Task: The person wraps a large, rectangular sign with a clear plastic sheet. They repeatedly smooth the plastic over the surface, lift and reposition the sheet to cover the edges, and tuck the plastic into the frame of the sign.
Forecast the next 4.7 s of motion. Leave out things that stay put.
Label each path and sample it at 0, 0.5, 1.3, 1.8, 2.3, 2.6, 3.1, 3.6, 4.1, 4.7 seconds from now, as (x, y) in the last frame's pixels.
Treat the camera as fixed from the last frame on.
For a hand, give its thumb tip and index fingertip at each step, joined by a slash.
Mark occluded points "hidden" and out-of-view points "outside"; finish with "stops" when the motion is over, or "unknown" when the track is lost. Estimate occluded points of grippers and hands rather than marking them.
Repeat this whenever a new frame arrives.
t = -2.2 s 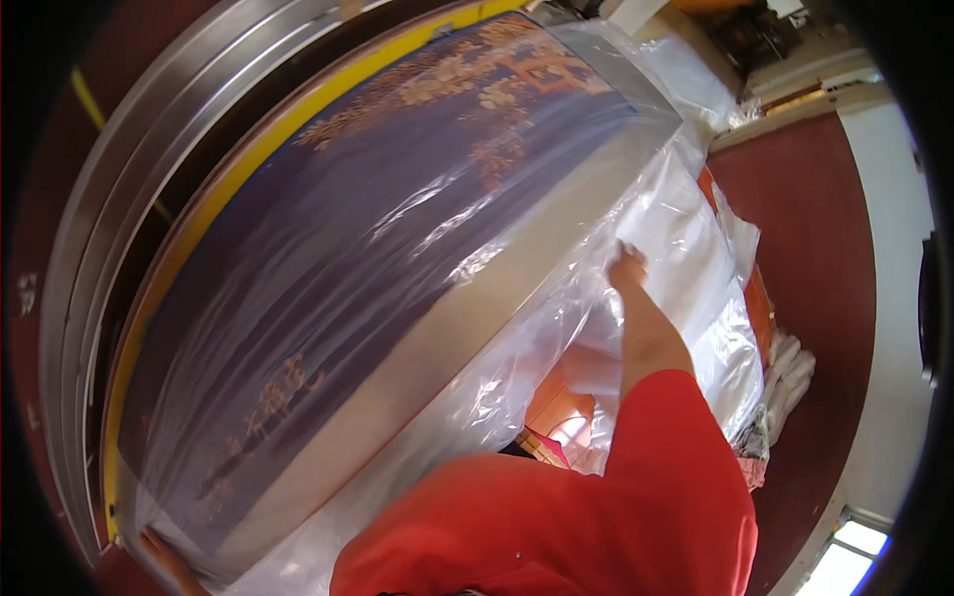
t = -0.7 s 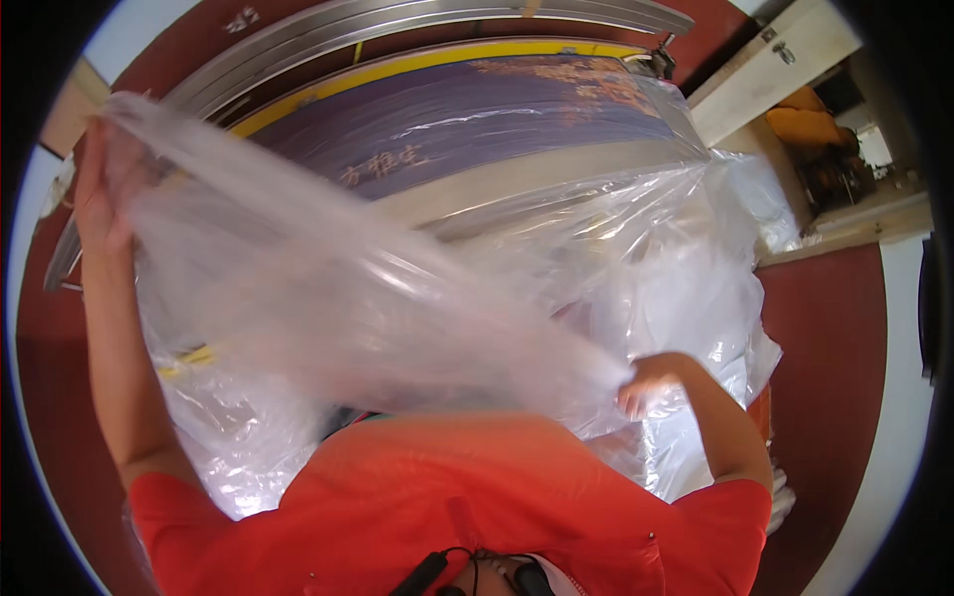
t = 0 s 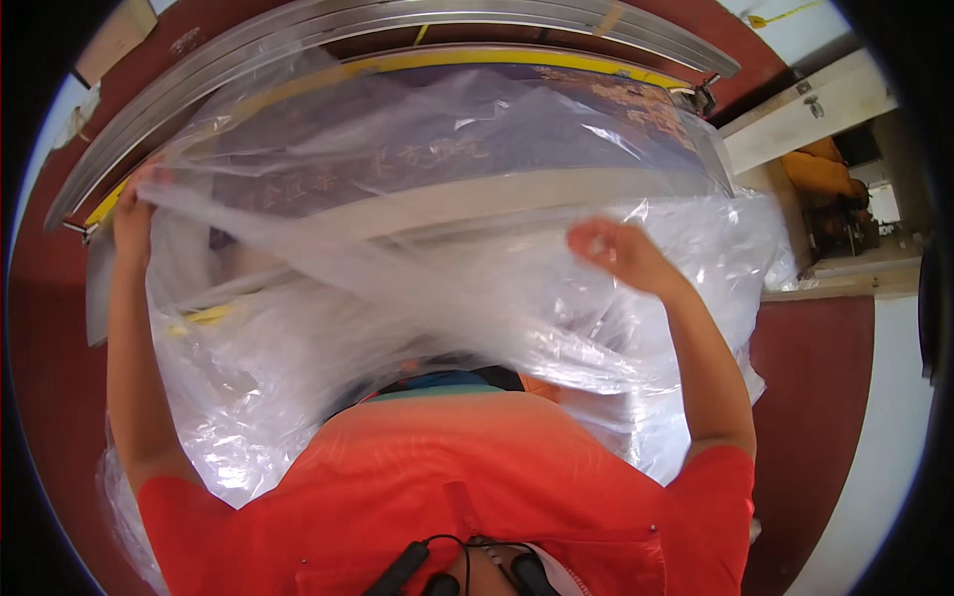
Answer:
large clear plastic sheet: (425, 253) (331, 273) (285, 277) (283, 280) (474, 245) (395, 241) (400, 270) (404, 273) (393, 211) (384, 223)
left hand: (151, 180)/(160, 166) (168, 267)/(165, 240) (145, 217)/(138, 215) (134, 211)/(137, 217) (115, 242)/(111, 247) (110, 268)/(107, 274) (99, 288)/(100, 289) (65, 317)/(76, 308) (125, 167)/(119, 183) (119, 199)/(118, 204)
right hand: (585, 257)/(577, 240) (531, 143)/(531, 109) (517, 136)/(527, 138) (561, 195)/(563, 196) unknown

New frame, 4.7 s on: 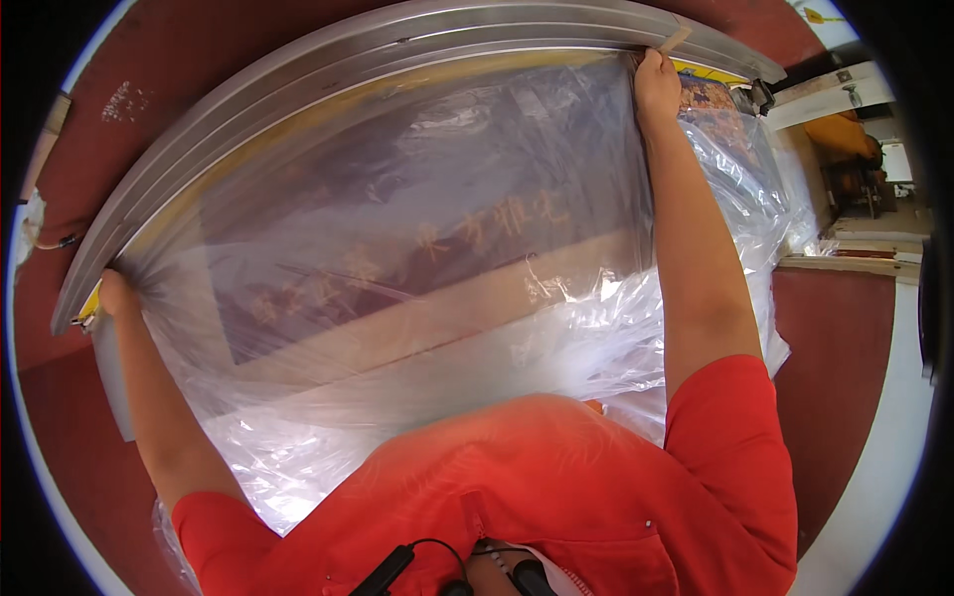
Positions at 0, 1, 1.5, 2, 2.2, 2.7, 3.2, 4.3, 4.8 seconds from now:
large clear plastic sheet: (417, 261) (493, 295) (426, 330) (426, 364) (399, 359) (412, 360) (367, 349) (352, 303) (357, 386)
left hand: (114, 266)/(115, 271) (473, 130)/(456, 146) (158, 360)/(154, 378) (144, 416)/(146, 422) (154, 416)/(156, 423) (148, 439)/(151, 438) (98, 392)/(101, 379) (118, 261)/(134, 257) (141, 416)/(146, 423)
right hand: (652, 49)/(650, 56) (527, 97)/(534, 99) (544, 209)/(589, 133) (620, 124)/(632, 109) (528, 212)/(541, 161) (568, 129)/(574, 100) (610, 87)/(603, 102) (631, 40)/(621, 52) (584, 102)/(584, 80)

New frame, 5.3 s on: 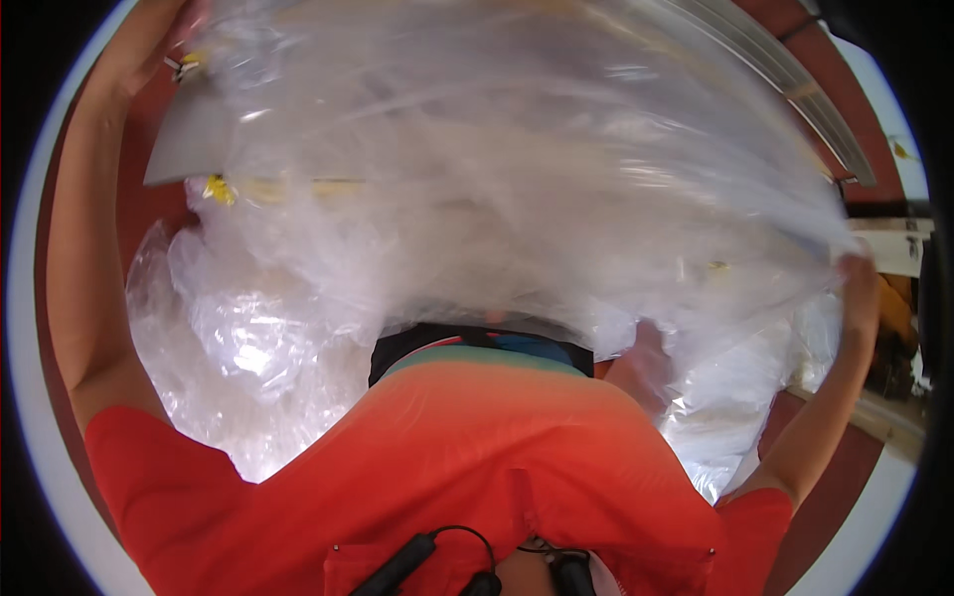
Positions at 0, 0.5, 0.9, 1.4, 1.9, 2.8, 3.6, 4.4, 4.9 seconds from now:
large clear plastic sheet: (499, 171) (554, 179) (563, 205) (616, 222) (444, 208) (571, 191) (426, 194) (555, 271) (599, 251)
left hand: outside outside (517, 44)/(517, 31) (632, 141)/(656, 124) unknown
right hand: (844, 256)/(841, 247) (644, 226)/(636, 216) (524, 225)/(505, 218) (741, 114)/(760, 94) (615, 277)/(584, 297) (788, 197)/(801, 187) (219, 182)/(228, 215) (866, 369)/(861, 361) unknown

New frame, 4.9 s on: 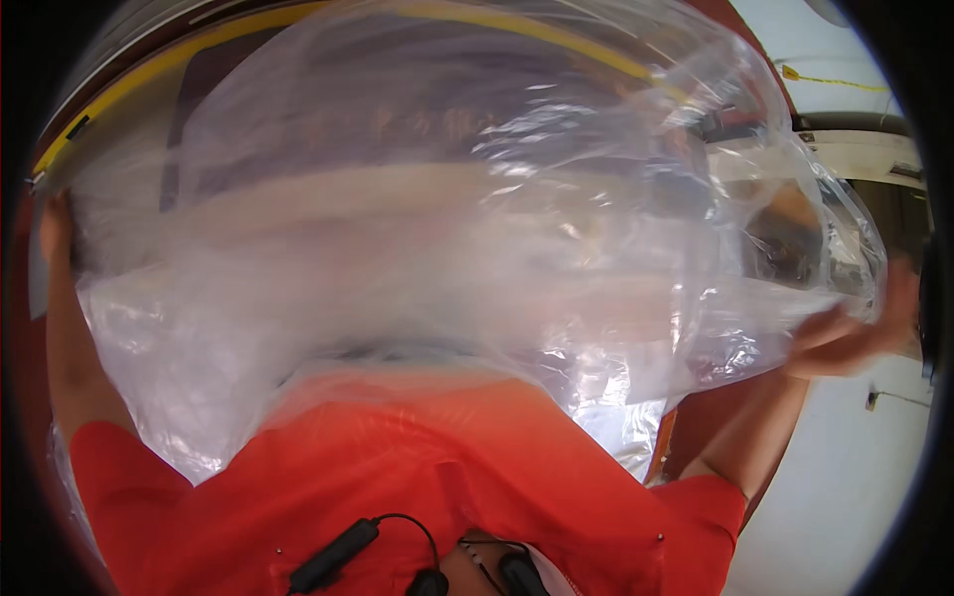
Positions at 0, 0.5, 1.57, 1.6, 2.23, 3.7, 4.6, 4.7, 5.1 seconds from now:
large clear plastic sheet: (462, 238) (399, 241) (378, 201) (379, 191) (355, 170) (401, 238) (414, 209) (396, 209) (294, 251)
left hand: (64, 193)/(56, 202) (55, 209)/(50, 216) (44, 175)/(42, 180) (53, 156)/(50, 161) (57, 155)/(52, 168) (123, 175)/(122, 179) (56, 181)/(54, 183) (56, 205)/(53, 204) (69, 184)/(62, 187)
right hand: (852, 277)/(880, 255) (647, 145)/(663, 122) (655, 104)/(655, 113) (660, 97)/(660, 107) (655, 69)/(651, 78) (437, 132)/(451, 127) (645, 160)/(661, 129) (677, 176)/(689, 159) (676, 128)/(675, 124)

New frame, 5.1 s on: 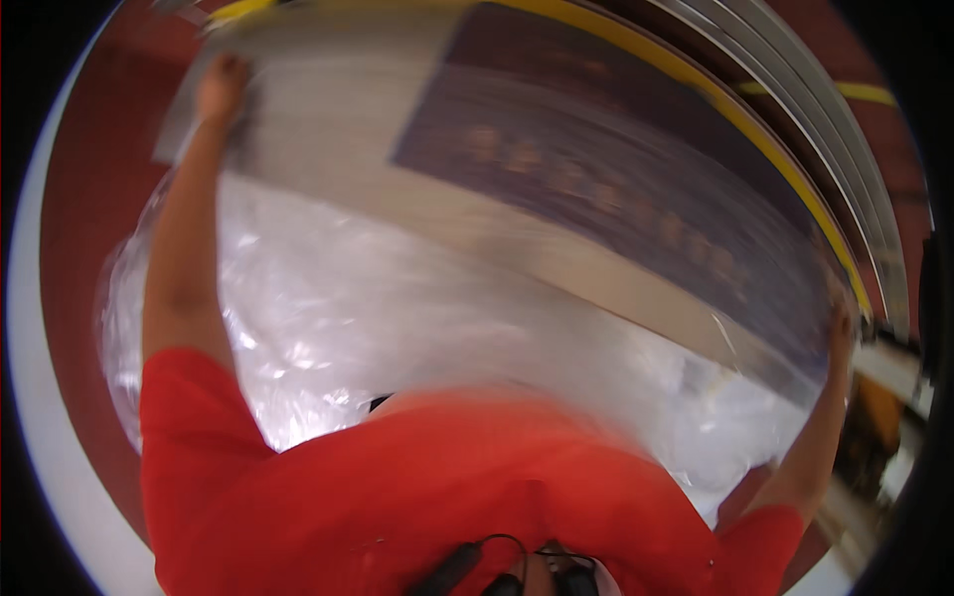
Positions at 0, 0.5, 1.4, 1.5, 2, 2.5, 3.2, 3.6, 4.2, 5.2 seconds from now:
large clear plastic sheet: (499, 276) (427, 267) (547, 338) (543, 370) (595, 252) (572, 296) (584, 309) (580, 262) (571, 207) (587, 263)
left hand: (245, 59)/(236, 59) (238, 66)/(232, 71) (241, 48)/(234, 51) (228, 50)/(222, 52) (208, 69)/(201, 74) (202, 86)/(198, 90) (135, 110)/(145, 104) (196, 48)/(191, 53) (227, 14)/(228, 29) outside
right hand: (840, 313)/(840, 306) (414, 298)/(398, 249) (849, 501)/(851, 482) (837, 476)/(840, 451) (851, 378)/(893, 359) (768, 332)/(805, 311) (811, 300)/(819, 301) (838, 285)/(835, 290) (852, 250)/(845, 254) (772, 205)/(767, 209)

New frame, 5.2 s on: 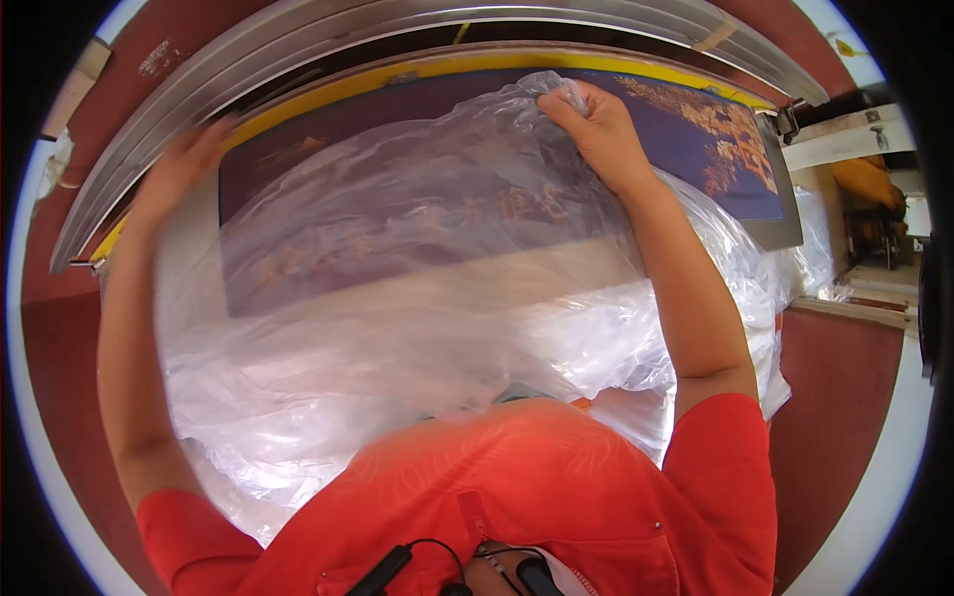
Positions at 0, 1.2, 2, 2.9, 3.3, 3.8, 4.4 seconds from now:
large clear plastic sheet: (417, 291) (502, 253) (332, 363) (332, 389) (409, 372) (464, 302) (454, 297)
left hand: (224, 151)/(227, 124) (123, 250)/(120, 251) (112, 306)/(110, 310) (117, 279)/(115, 281) (115, 281)/(113, 285) (116, 281)/(113, 287) (110, 312)/(109, 317)

